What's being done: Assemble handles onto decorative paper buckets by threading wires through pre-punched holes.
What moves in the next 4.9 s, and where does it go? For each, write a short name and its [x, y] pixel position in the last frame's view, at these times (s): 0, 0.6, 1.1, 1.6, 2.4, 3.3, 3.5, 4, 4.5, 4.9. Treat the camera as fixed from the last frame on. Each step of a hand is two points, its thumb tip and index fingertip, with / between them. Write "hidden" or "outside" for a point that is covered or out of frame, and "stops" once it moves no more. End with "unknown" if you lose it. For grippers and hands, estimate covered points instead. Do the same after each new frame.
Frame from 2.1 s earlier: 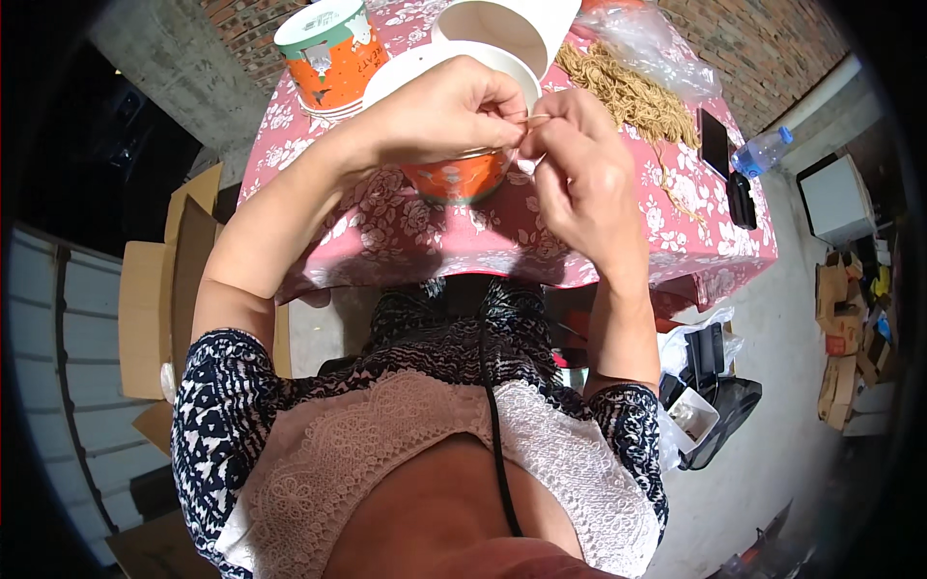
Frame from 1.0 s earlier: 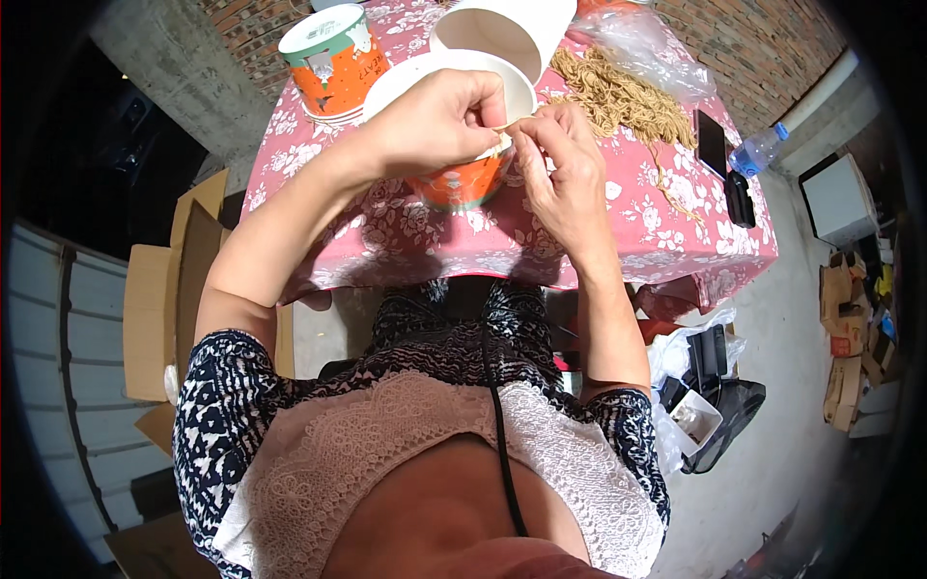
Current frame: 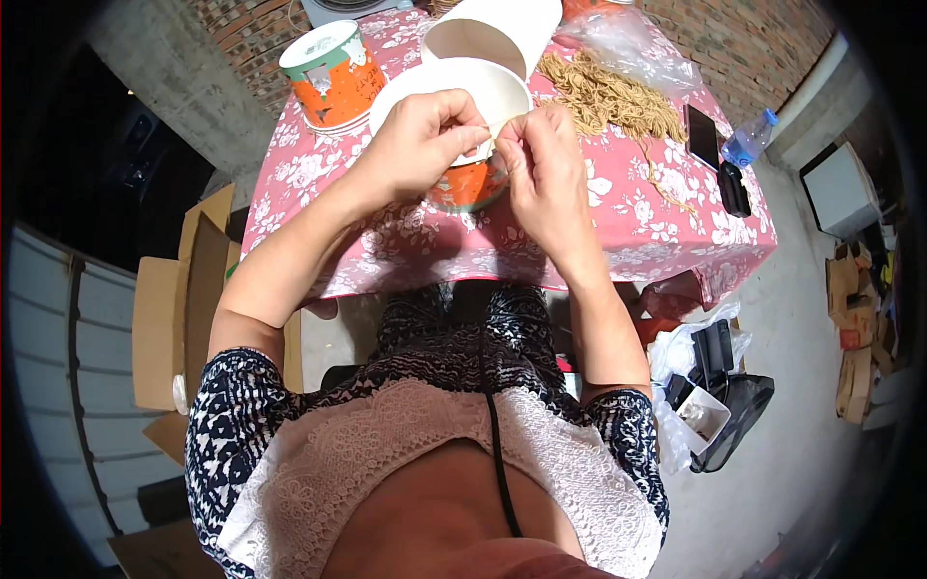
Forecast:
orange Halloween paper bucket: [453, 133] [455, 131] [455, 129] [453, 129] [451, 131] [464, 114] [423, 110] [445, 112] stops
tan twine handle: [492, 139] [493, 151] [498, 152] [492, 149] [495, 185] [587, 154] [542, 138] [533, 133] [503, 162] [507, 130]
left hand: [479, 134]/[476, 139] [474, 126]/[471, 124] [489, 142]/[473, 132] [485, 153]/[485, 155] [474, 135]/[466, 142] [460, 170]/[460, 159] [485, 147]/[488, 131] [487, 172]/[497, 155] [467, 231]/[465, 236] [375, 139]/[376, 121]
right hand: [502, 145]/[510, 140] [502, 163]/[508, 158] [501, 144]/[496, 151] [496, 147]/[495, 143] [516, 213]/[517, 218] [606, 193]/[584, 190] [584, 169]/[553, 177] [581, 142]/[557, 140] [484, 231]/[482, 203] [489, 210]/[489, 200]

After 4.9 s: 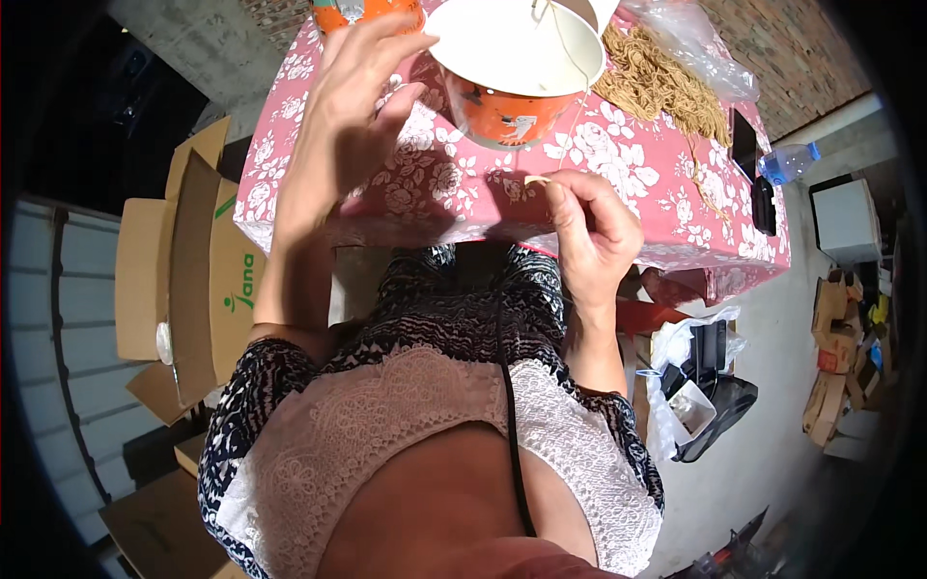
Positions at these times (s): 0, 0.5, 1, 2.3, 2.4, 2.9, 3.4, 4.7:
orange Halloween paper bucket: [514, 69] [505, 88] [530, 95] [514, 98] [513, 98] [506, 92] [503, 90] [502, 98]
tan twine handle: [582, 104] [595, 96] [603, 90] [590, 99] [590, 99] [587, 97] [589, 98] [562, 113]
left hand: [419, 85]/[425, 64] [504, 141]/[508, 125] [526, 146]/[512, 157] [517, 91]/[515, 96] [523, 106]/[521, 107] [534, 120]/[520, 120] [541, 130]/[535, 127] [557, 60]/[542, 85]
right hand: [546, 190]/[548, 179] [582, 170]/[588, 166] [580, 174]/[587, 165] [556, 158]/[566, 159] [553, 158]/[562, 158] [550, 153]/[559, 151] [548, 149]/[557, 148] [584, 160]/[592, 146]

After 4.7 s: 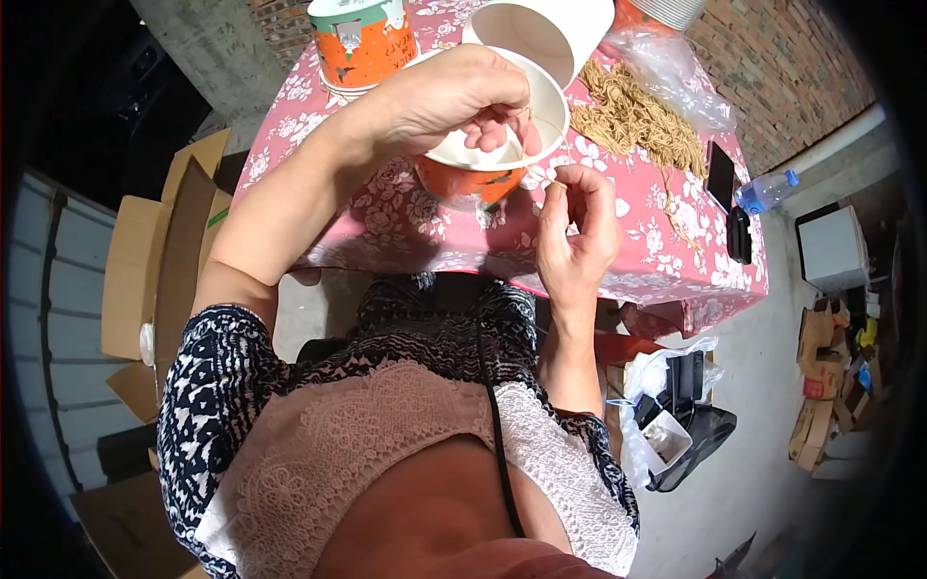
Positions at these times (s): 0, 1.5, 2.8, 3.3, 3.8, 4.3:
orange Halloween paper bucket: [478, 130] [477, 137] [481, 126] [487, 123] [481, 120] [487, 113]
left hand: [529, 96]/[514, 119] [538, 145]/[532, 139] [520, 120]/[507, 127] [522, 113]/[513, 119] [506, 110]/[492, 123] [519, 137]/[512, 139]
right hand: [554, 190]/[561, 177] [542, 154]/[549, 156] [557, 159]/[565, 160] [581, 168]/[552, 167] [546, 177]/[549, 175] [529, 157]/[537, 152]

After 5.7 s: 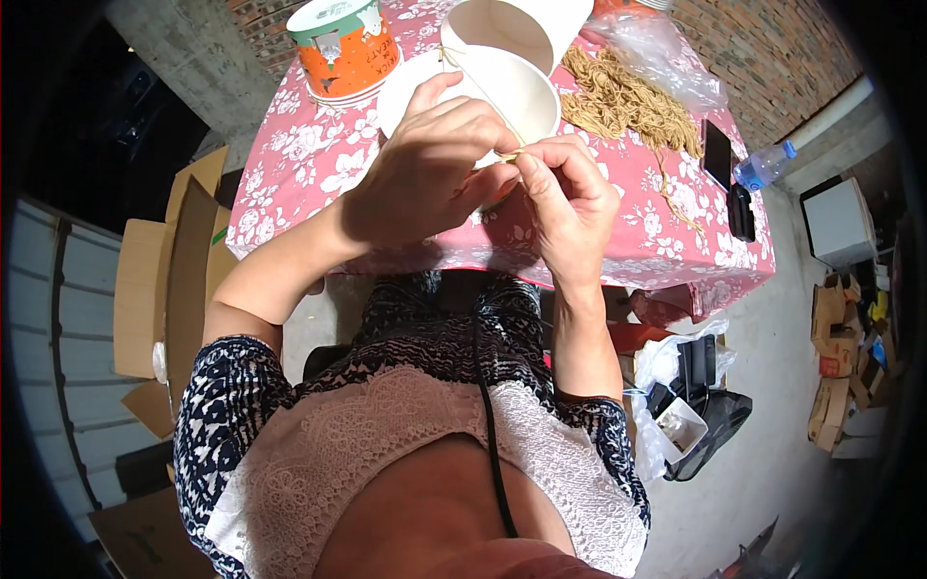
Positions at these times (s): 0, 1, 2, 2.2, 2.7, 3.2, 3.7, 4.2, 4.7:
orange Halloween paper bucket: [472, 119] [483, 125] [257, 95] [199, 70] [302, 8] [345, 38] stops
tan twine handle: [504, 130] [546, 96] [286, 53] hidden hidden hidden hidden hidden hidden
orange Halloween paper bucket: [498, 28] [498, 28] [498, 28] [498, 28] [498, 28] [498, 28] [498, 28] [506, 35] [483, 77]
left hand: [510, 176]/[508, 146] [460, 183]/[465, 177] [202, 71]/[193, 75] [231, 20]/[230, 14] [391, 10]/[384, 3] [435, 45]/[426, 34] [451, 28]/[438, 27] [444, 31]/[432, 36] [415, 74]/[421, 69]
right hand: [517, 160]/[519, 159] [565, 138]/[564, 149] [612, 191]/[600, 189] [601, 189]/[590, 189] [582, 201]/[576, 197] [575, 199]/[572, 197] stops

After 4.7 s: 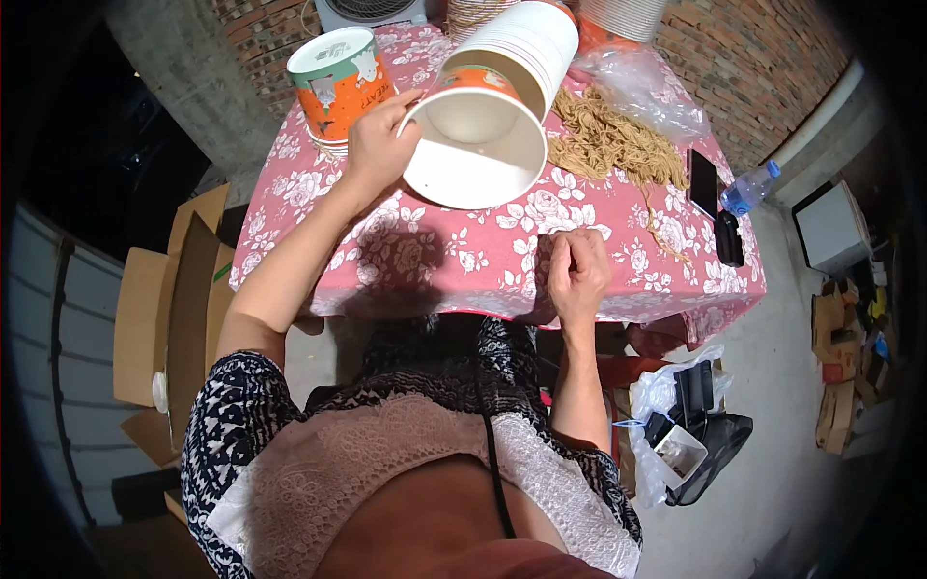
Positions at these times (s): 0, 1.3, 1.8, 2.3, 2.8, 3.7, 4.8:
orange Halloween paper bucket: [474, 138] [455, 201] [446, 203] [442, 203] stops
tan twine handle: [656, 234] [656, 234] [656, 234] [656, 234] [652, 219] [660, 234] [563, 244]
left hand: [411, 124]/[417, 118] [402, 222]/[400, 205] [397, 248]/[388, 237] [394, 247]/[385, 242] [393, 249]/[388, 243] [363, 281]/[366, 276] [460, 309]/[460, 310]
right hand: [562, 239]/[560, 238] [537, 238]/[542, 224] [622, 251]/[623, 247] [702, 288]/[705, 286] [666, 238]/[666, 235] [663, 237]/[660, 227] [490, 313]/[493, 307]

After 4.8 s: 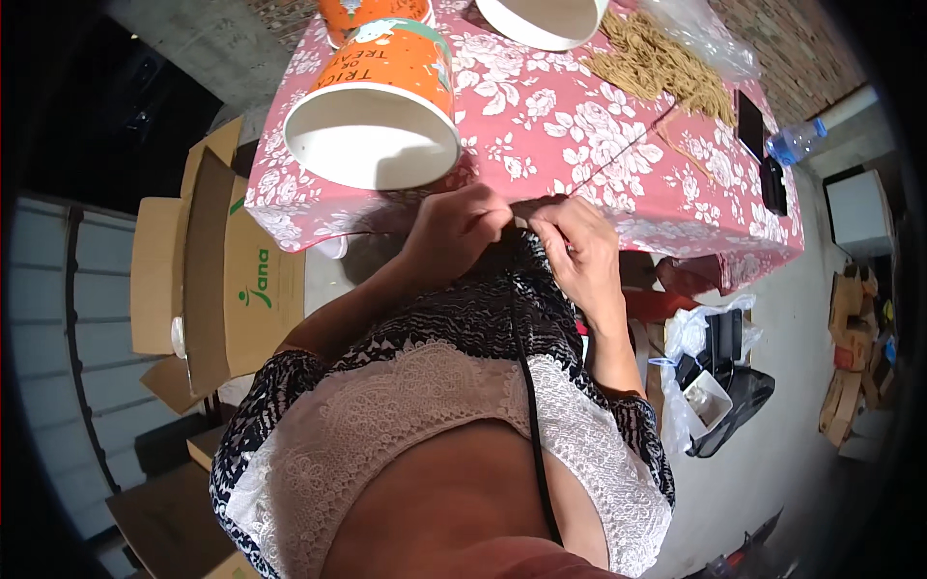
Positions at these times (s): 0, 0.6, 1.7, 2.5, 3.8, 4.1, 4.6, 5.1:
orange Halloween paper bucket: [377, 110] [456, 79] [495, 99] [500, 74] [524, 91] [522, 97] [514, 96] [510, 92]
tan twine handle: [623, 155] [638, 139] [605, 143] [623, 126] stops
left hand: [503, 221]/[502, 223] [451, 154]/[447, 150] [472, 179]/[465, 199] [484, 146]/[466, 165] [489, 177]/[480, 182] [476, 186]/[480, 140] [492, 155]/[504, 156] [463, 145]/[462, 158]
right hand: [537, 226]/[541, 220] [558, 184]/[542, 175] [503, 203]/[505, 198] [527, 162]/[530, 156] [522, 170]/[535, 177] [521, 166]/[533, 177] [519, 169]/[531, 178] [485, 180]/[521, 171]

